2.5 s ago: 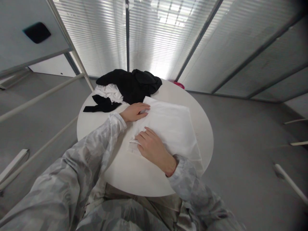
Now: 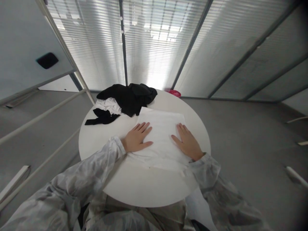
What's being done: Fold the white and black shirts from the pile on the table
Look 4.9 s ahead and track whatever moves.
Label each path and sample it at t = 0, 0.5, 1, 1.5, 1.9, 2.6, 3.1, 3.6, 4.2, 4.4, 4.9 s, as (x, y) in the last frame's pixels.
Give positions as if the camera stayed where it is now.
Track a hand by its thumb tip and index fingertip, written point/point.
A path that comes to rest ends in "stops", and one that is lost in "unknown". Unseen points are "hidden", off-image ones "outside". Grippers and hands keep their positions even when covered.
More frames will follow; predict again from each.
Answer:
folded white shirt in translucent bag: (161, 138) (161, 138) (161, 138) (163, 139) (173, 134) (178, 129) (173, 121) stops
left hand: (152, 143)/(152, 128) (157, 134)/(162, 125) (153, 117)/(146, 108) (152, 124)/(151, 116) (151, 127)/(151, 119) (154, 134)/(156, 124) (155, 135)/(156, 123) (154, 131)/(154, 120) (153, 132)/(155, 123) stops
right hand: (173, 137)/(177, 124) (168, 127)/(171, 116) (175, 120)/(179, 114) (183, 123)/(186, 123) (191, 118)/(192, 120) (192, 115)/(197, 112) (177, 123)/(180, 115) (175, 118)/(179, 111) (173, 121)/(176, 115) stops

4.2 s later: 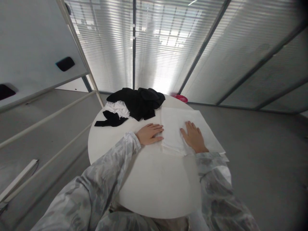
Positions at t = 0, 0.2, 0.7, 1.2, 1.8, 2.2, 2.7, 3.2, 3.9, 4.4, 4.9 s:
black Nike T-shirt: (151, 98) (151, 98) (151, 98) (151, 98) (151, 98) (151, 98) (148, 95) (159, 105) (159, 118) (157, 123) (160, 134)
black garment with pink logo: (131, 101) (131, 101) (131, 101) (131, 101) (132, 100) (136, 108) (133, 107) (128, 103) (133, 104) stops
left hand: (163, 139)/(165, 131) (162, 140)/(164, 131) (162, 140)/(165, 131) (158, 131)/(159, 123) (141, 114)/(141, 113) (149, 126)/(150, 126) (147, 123)/(144, 125) (142, 118)/(142, 116) (146, 131)/(143, 132) (153, 135)/(153, 125) (157, 146)/(156, 145)
right hand: (182, 130)/(186, 122) (182, 130)/(185, 122) (181, 129)/(185, 122) (177, 132)/(179, 122) (169, 126)/(171, 117) (156, 116)/(156, 110) (151, 98)/(152, 96) (162, 111)/(160, 109) (169, 127)/(170, 123) (165, 127)/(163, 128) (163, 127)/(166, 119)

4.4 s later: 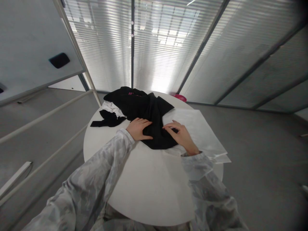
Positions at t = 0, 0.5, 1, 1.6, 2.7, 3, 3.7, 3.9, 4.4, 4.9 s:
black Nike T-shirt: (157, 123) (160, 134) (156, 143) (157, 144) (159, 136) (156, 134) (154, 134) (152, 132) (154, 138) (154, 138)
left hand: (152, 136)/(153, 125) (158, 148)/(156, 147) (153, 128)/(150, 128) (154, 133)/(150, 134) (146, 125)/(144, 116) (137, 113)/(137, 115) (126, 110)/(125, 106) (115, 104)/(116, 104) (141, 121)/(141, 117) (143, 126)/(143, 120)
right hand: (166, 127)/(164, 128) (163, 127)/(166, 119) (157, 133)/(157, 133) (169, 126)/(168, 126) (188, 123)/(191, 119) (184, 125)/(185, 125) (184, 126)/(188, 123) (189, 126)/(190, 124) (180, 124)/(181, 124) (182, 128)/(181, 122)

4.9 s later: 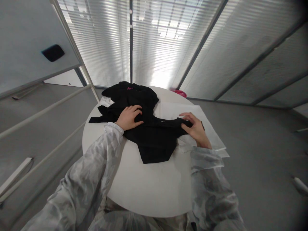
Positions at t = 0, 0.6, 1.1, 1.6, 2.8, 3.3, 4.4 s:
black Nike T-shirt: (153, 133) (153, 132) (153, 122) (149, 121) (152, 119) (147, 122) (154, 140)
left hand: (142, 121)/(142, 115) (140, 112)/(137, 113) (128, 88)/(125, 91) (119, 97)/(115, 94) (124, 131)/(127, 128) (148, 152)/(153, 137) (146, 171)/(143, 166)
right hand: (182, 124)/(180, 118) (178, 124)/(179, 119) (183, 99)/(181, 99) (181, 115)/(183, 115) (159, 141)/(159, 139) (162, 128)/(164, 121) (179, 162)/(192, 166)

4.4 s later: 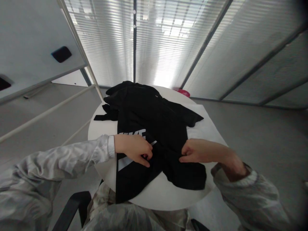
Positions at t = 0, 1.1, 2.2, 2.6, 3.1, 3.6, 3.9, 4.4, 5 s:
black Nike T-shirt: (156, 138) (154, 147) (156, 142) (156, 143) (156, 142) (156, 143) (158, 146) stops
left hand: (148, 167)/(146, 162) (130, 94)/(125, 89) (125, 92)/(121, 91) (138, 110)/(137, 109) (148, 175)/(154, 164) (141, 188)/(161, 160) (137, 195)/(161, 177) (147, 146)/(155, 129) (123, 94)/(116, 93)
right hand: (180, 159)/(193, 163) (178, 109)/(182, 108) (181, 107)/(187, 102) (179, 119)/(183, 117) (182, 135)/(184, 131) (190, 139)/(192, 134) (198, 143)/(199, 140) (183, 124)/(185, 118) (191, 112)/(199, 107)

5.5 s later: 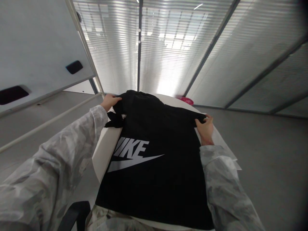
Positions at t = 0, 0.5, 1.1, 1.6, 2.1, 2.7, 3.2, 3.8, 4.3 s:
left hand: (122, 101)/(118, 102) (159, 113)/(162, 106) (138, 121)/(135, 114) (132, 133)/(129, 131) (143, 147)/(138, 148) (143, 135)/(139, 133) (141, 130)/(137, 131) (142, 124)/(138, 125) (139, 128)/(136, 129)
right hand: (196, 120)/(205, 115) (197, 119)/(203, 115) (158, 113)/(161, 111) (165, 108)/(166, 108) (163, 111)/(163, 109) (160, 108)/(163, 107) (160, 102)/(161, 102) (152, 114)/(150, 110) (144, 156)/(139, 155)

